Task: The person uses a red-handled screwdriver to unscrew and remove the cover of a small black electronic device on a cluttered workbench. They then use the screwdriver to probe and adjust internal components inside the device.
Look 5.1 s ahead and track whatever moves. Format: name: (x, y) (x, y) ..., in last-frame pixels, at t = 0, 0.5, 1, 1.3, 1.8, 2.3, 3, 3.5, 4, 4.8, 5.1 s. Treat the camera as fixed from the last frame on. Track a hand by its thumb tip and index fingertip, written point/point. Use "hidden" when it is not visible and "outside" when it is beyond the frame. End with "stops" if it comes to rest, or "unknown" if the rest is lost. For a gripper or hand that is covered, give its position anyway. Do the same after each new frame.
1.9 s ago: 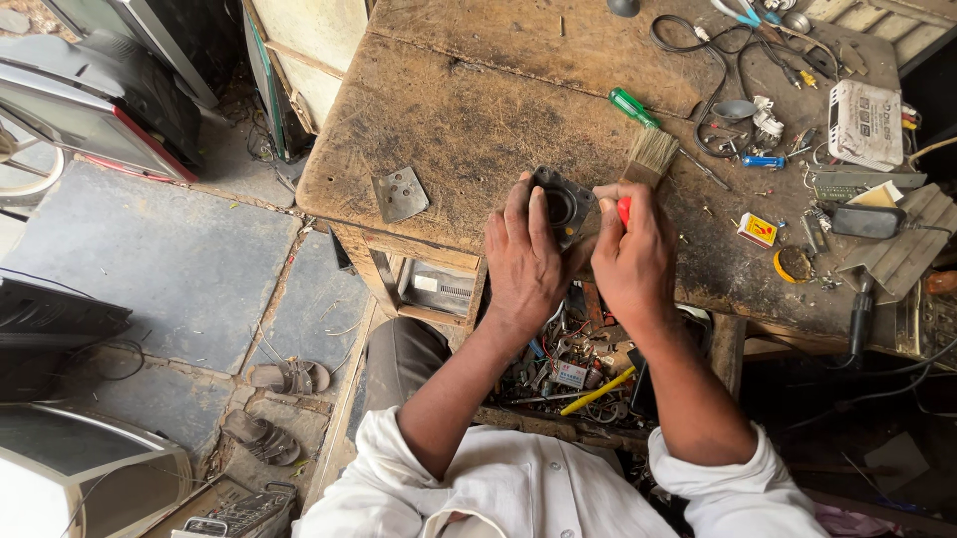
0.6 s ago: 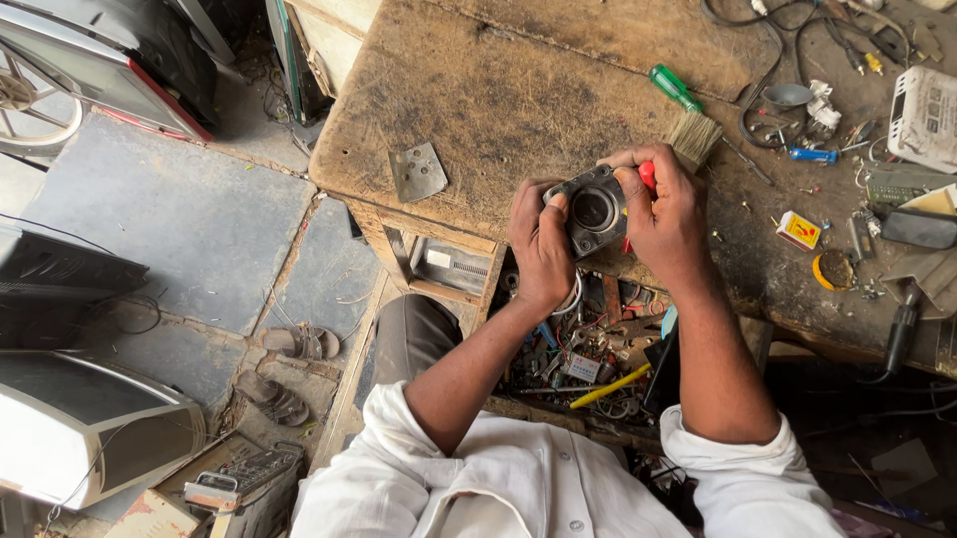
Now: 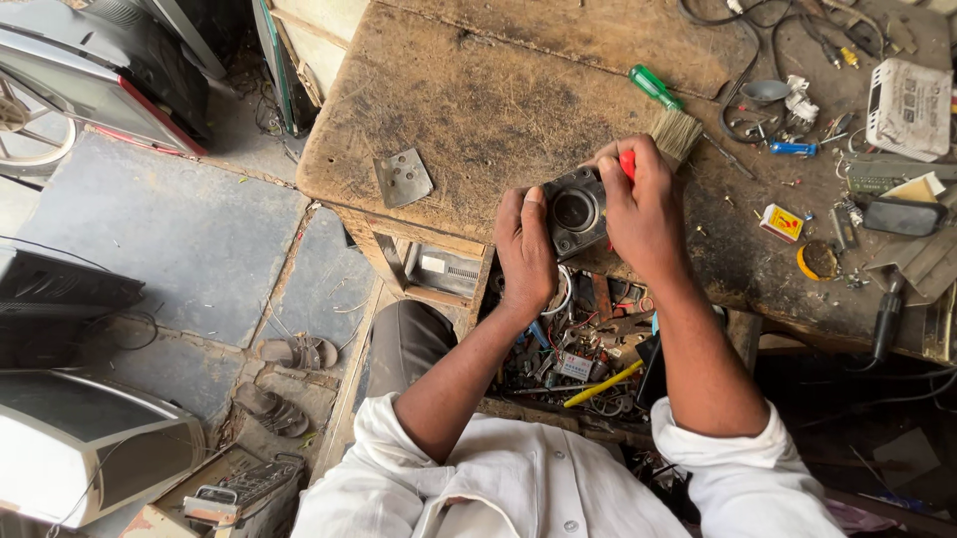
small black electronic device: (576, 211) (569, 220) (574, 245) (598, 260) (592, 271) (595, 261) (595, 250) (592, 234) (587, 232) stops
red-handled screwdriver: (628, 166) (621, 165) (643, 205) (692, 250) (637, 274) (619, 254) (614, 237) (607, 199) (592, 201) (588, 189) (592, 188)
left hand: (531, 191)/(544, 206) (531, 197)/(540, 200) (607, 299)/(545, 198) (620, 312)/(579, 213) (620, 317)/(582, 223) (628, 297)/(579, 210) (637, 285)/(586, 203) (637, 272)/(584, 198) (625, 259)/(581, 199) stops
right hand: (604, 156)/(606, 158) (600, 156)/(605, 159) (622, 187)/(623, 187) (665, 231)/(666, 223) (607, 254)/(611, 245) (619, 244)/(593, 229) (604, 229)/(586, 213) (594, 206)/(596, 191) (590, 208)/(590, 193) (577, 202)/(597, 191) (570, 201)/(596, 188)

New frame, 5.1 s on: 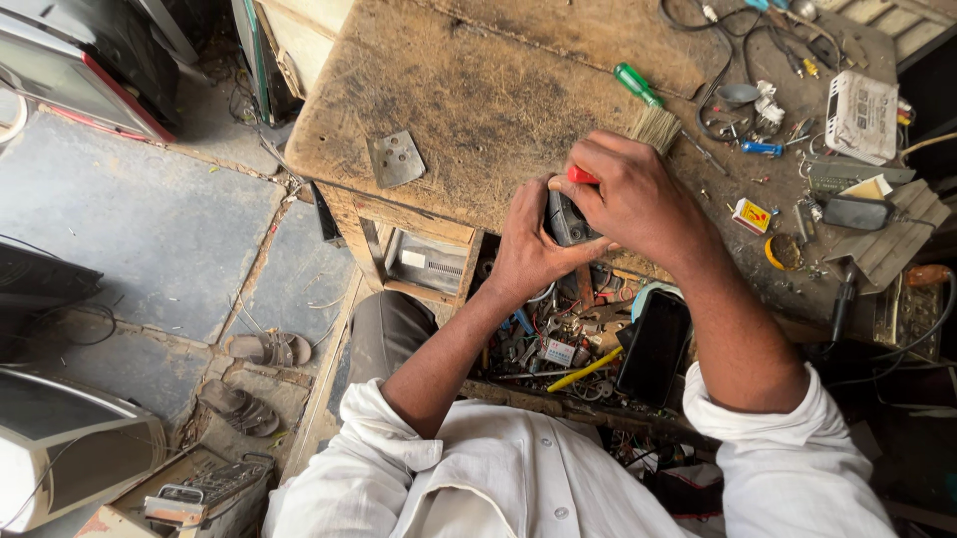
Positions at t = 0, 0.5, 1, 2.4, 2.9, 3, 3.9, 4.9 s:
small black electronic device: (567, 217) (585, 185) (572, 195) (567, 202) (561, 205) (560, 206) (555, 205) (574, 194)
red-handled screwdriver: (580, 175) (666, 108) (599, 171) (581, 181) (579, 179) (577, 177) (560, 173) (621, 109)
left hand: (613, 246)/(568, 185) (615, 223)/(565, 156) (611, 233)/(562, 161) (608, 236)/(560, 162) (604, 240)/(558, 163) (603, 240)/(557, 165) (597, 240)/(558, 169) (595, 237)/(550, 165)
right hand: (559, 186)/(584, 175) (642, 113)/(647, 90) (583, 171)/(572, 156) (571, 174)/(571, 158) (564, 172)/(571, 161) (564, 173)/(570, 161) (558, 172)/(567, 165) (599, 118)/(619, 68)

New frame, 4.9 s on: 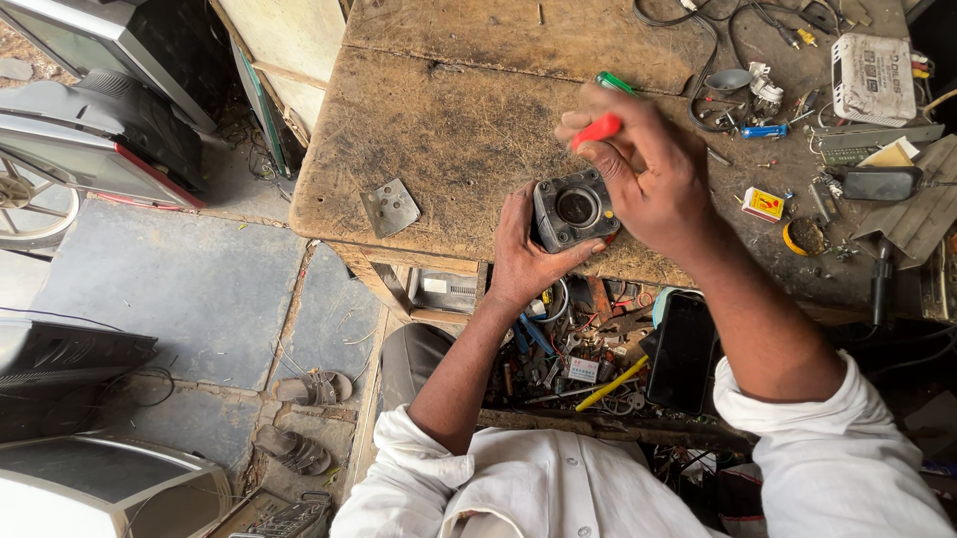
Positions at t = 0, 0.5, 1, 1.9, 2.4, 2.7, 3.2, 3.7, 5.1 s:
red-handled screwdriver: (598, 130) (576, 134) (573, 137) (570, 147) (570, 148) (571, 146) (569, 151) (568, 154) (563, 147)
right hand: (578, 141)/(588, 93) (565, 150)/(570, 91) (562, 154)/(566, 94) (558, 163)/(559, 112) (557, 166)/(557, 113) (558, 164)/(561, 110) (554, 165)/(557, 115) (549, 173)/(561, 122) (550, 164)/(547, 109)

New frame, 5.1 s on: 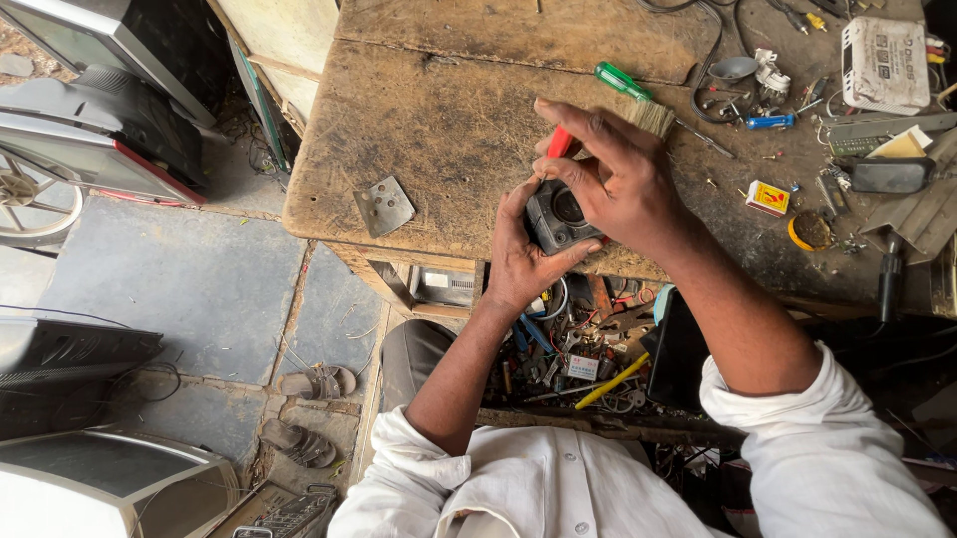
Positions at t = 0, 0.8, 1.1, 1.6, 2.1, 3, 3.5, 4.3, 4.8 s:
red-handled screwdriver: (559, 143) (569, 148) (590, 140) (611, 140) (577, 181) (574, 174) (574, 175) (563, 176) (546, 181)
right hand: (547, 160)/(542, 105) (551, 170)/(558, 109) (568, 162)/(586, 92) (583, 153)/(587, 117) (557, 192)/(550, 180) (561, 185)/(549, 169) (559, 183)/(550, 169) (548, 190)/(552, 176) (552, 183)/(566, 183)

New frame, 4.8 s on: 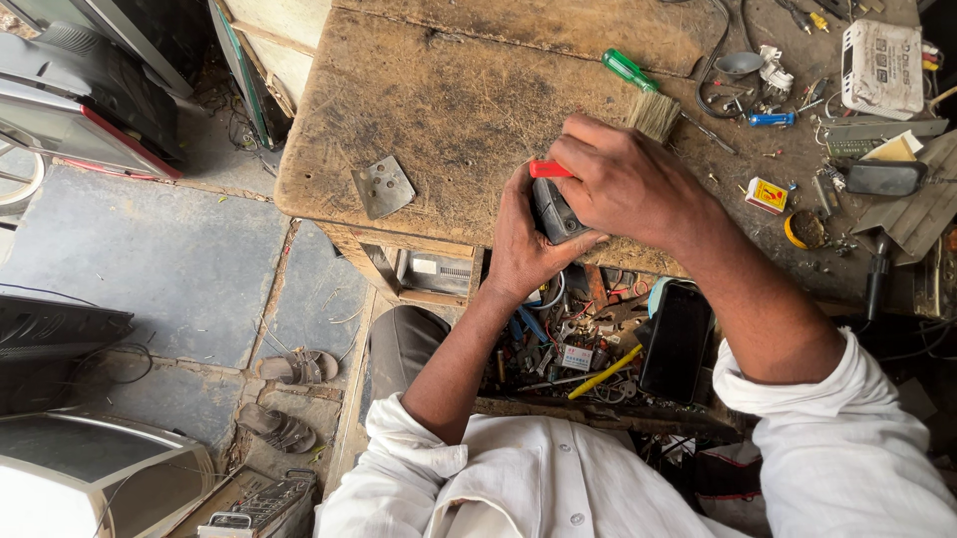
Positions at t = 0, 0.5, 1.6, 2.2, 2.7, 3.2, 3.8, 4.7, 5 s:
small black electronic device: (558, 209) (557, 207) (558, 208) (548, 214) (564, 203) (577, 195) (560, 204) (563, 209) (577, 195)
red-handled screwdriver: (550, 169) (550, 167) (556, 166) (541, 169) (567, 153) (626, 142) (571, 172) (563, 167) (616, 133)
right hand: (556, 171)/(571, 171) (548, 174)/(555, 163) (549, 173)/(564, 161) (547, 179)/(566, 176) (549, 165)/(564, 156) (604, 148)/(600, 118) (565, 181)/(562, 165) (550, 177)/(558, 165) (595, 123)/(603, 123)

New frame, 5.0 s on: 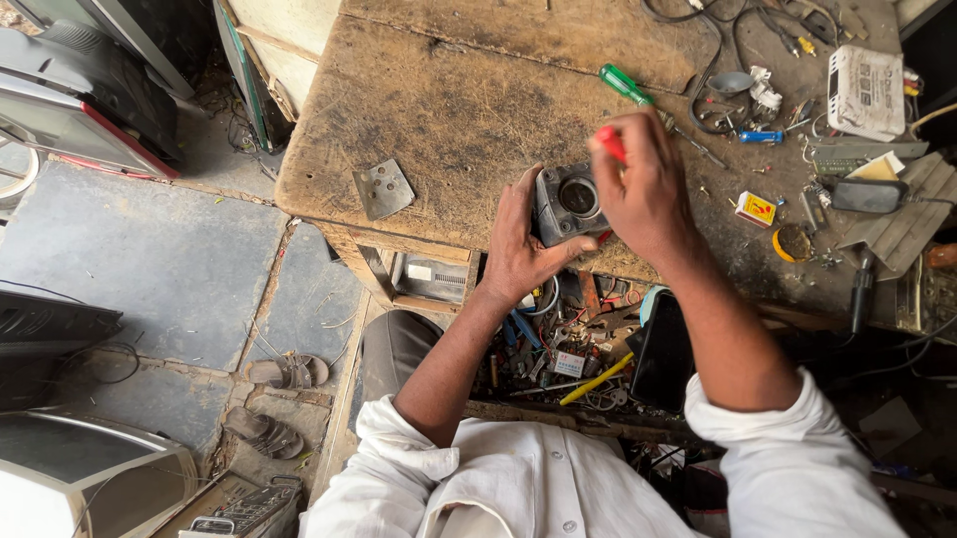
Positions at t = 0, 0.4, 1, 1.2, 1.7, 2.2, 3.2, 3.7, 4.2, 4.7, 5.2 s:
small black electronic device: (573, 203) (575, 232) (586, 273) (587, 273) (589, 268) (585, 261) (578, 262) (582, 272) (564, 255) (563, 232) (561, 216)
red-handled screwdriver: (612, 143) (640, 215) (651, 289) (682, 259) (707, 204) (729, 225) (644, 276) (648, 292) (659, 280) (656, 247) (697, 266)
left hand: (599, 250)/(539, 162) (592, 247)/(561, 184) (583, 282)/(577, 222) (584, 283)/(578, 222) (582, 276)/(577, 216) (557, 270)/(572, 208) (560, 254)/(556, 208) (561, 271)/(568, 226) (565, 287)/(518, 192) (581, 272)/(511, 168) (561, 256)/(530, 185)
right hand: (591, 133)/(599, 133) (620, 202)/(627, 196) (634, 266)/(640, 265) (668, 240)/(670, 243) (695, 198)/(713, 197) (710, 208)/(723, 218) (627, 273)/(617, 271) (629, 288)/(616, 279) (633, 274)/(632, 274) (631, 244)/(631, 243) (674, 256)/(672, 253)

